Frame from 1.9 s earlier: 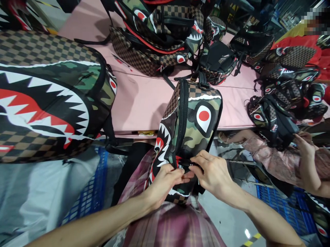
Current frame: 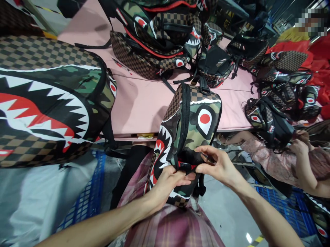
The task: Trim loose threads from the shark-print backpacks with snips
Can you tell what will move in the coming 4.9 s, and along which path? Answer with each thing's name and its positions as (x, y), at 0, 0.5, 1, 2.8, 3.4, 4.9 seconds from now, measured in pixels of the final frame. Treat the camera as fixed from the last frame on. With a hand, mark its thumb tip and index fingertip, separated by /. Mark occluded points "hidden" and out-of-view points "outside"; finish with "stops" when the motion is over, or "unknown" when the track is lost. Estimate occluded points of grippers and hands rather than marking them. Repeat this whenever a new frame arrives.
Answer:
camo and checkered shark-print backpack: (187, 141) (186, 144) (184, 143) (222, 98) (216, 100) (217, 113)
small thread snips: (207, 158) (181, 163) (225, 168) (236, 124) (263, 96) (265, 84)
left hand: (190, 171)/(193, 171) (189, 175)/(188, 179) (191, 170)/(185, 180) unknown
right hand: (193, 164)/(193, 156) (185, 166)/(182, 166) (231, 166)/(216, 162) (243, 102)/(228, 84) (258, 90)/(249, 74) (263, 84)/(260, 82)

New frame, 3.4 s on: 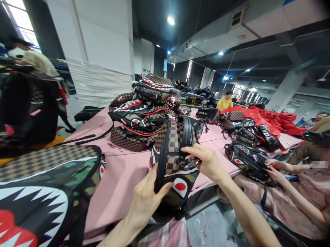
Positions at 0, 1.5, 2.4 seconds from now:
camo and checkered shark-print backpack: (174, 168) (173, 177) (179, 173)
small thread snips: (193, 161) (194, 155) (210, 152)
left hand: (168, 180)/(165, 167) (183, 117)/(189, 127) (198, 138)/(198, 138)
right hand: (191, 159)/(183, 154) (192, 155)/(192, 154) (204, 154)/(203, 146)

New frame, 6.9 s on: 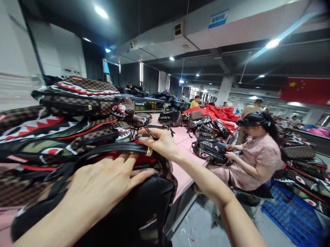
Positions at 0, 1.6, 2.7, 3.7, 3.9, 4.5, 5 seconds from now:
camo and checkered shark-print backpack: (111, 202) (118, 218) (122, 210) (115, 211) (116, 217) (128, 220) (138, 231)
small thread snips: (151, 133) (135, 144) (157, 132) (167, 163) (167, 162) (185, 170) (193, 174)
right hand: (137, 140)/(135, 138) (127, 155)/(132, 156) (147, 144)/(159, 142) (153, 162)/(164, 172) (157, 161)/(163, 170) (174, 173)/(179, 177) (187, 187)/(179, 183)

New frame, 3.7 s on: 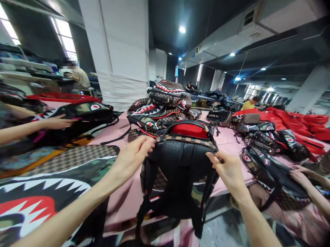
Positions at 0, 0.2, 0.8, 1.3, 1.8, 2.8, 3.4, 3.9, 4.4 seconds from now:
camo and checkered shark-print backpack: (179, 175) (179, 179) (185, 187) (194, 200) (171, 217) (173, 211) (176, 193) (175, 186) (175, 188)
small thread snips: (219, 158) (219, 158) (236, 174) (247, 183) (224, 177) (204, 172) (194, 163) (188, 157) (187, 156)
left hand: (157, 136)/(158, 140) (168, 152)/(168, 153) (182, 183)/(189, 178) (182, 216)/(202, 199) (168, 169)/(175, 173) (156, 165)/(158, 163) (184, 151)/(186, 152) (183, 156)/(184, 158) (182, 156)/(184, 158)
right hand: (207, 152)/(214, 165) (211, 153)/(214, 164) (224, 172)/(227, 178) (239, 193)/(227, 183) (188, 171)/(189, 175) (198, 180)/(196, 187) unknown

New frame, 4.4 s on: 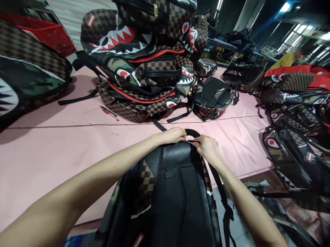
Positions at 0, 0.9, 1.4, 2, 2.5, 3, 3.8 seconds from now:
camo and checkered shark-print backpack: (168, 196) (167, 197) (167, 198) (166, 209) (163, 243) outside (163, 228)
small thread snips: (192, 141) (192, 141) (191, 142) (221, 146) (241, 217) (232, 207) (229, 206)
left hand: (184, 140)/(186, 143) (187, 139)/(186, 141) (187, 139)/(186, 142) (204, 141)/(201, 142) (205, 143)/(199, 144) outside/(109, 236) (115, 161)/(127, 165)
right hand: (194, 142)/(194, 140) (192, 143)/(192, 141) (192, 143)/(192, 142) (209, 155)/(208, 153) (236, 221)/(225, 218) (228, 212)/(223, 218) (222, 213)/(217, 208)

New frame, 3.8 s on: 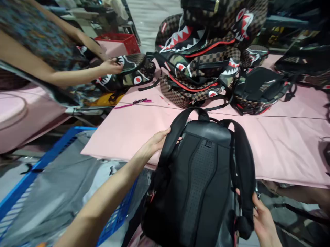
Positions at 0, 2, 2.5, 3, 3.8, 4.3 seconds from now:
camo and checkered shark-print backpack: (199, 182) (186, 176) (191, 200) (189, 177) (196, 190) (195, 192)
small thread snips: (257, 192) outside outside outside outside outside
right hand: (249, 194)/(244, 190) outside outside outside outside outside

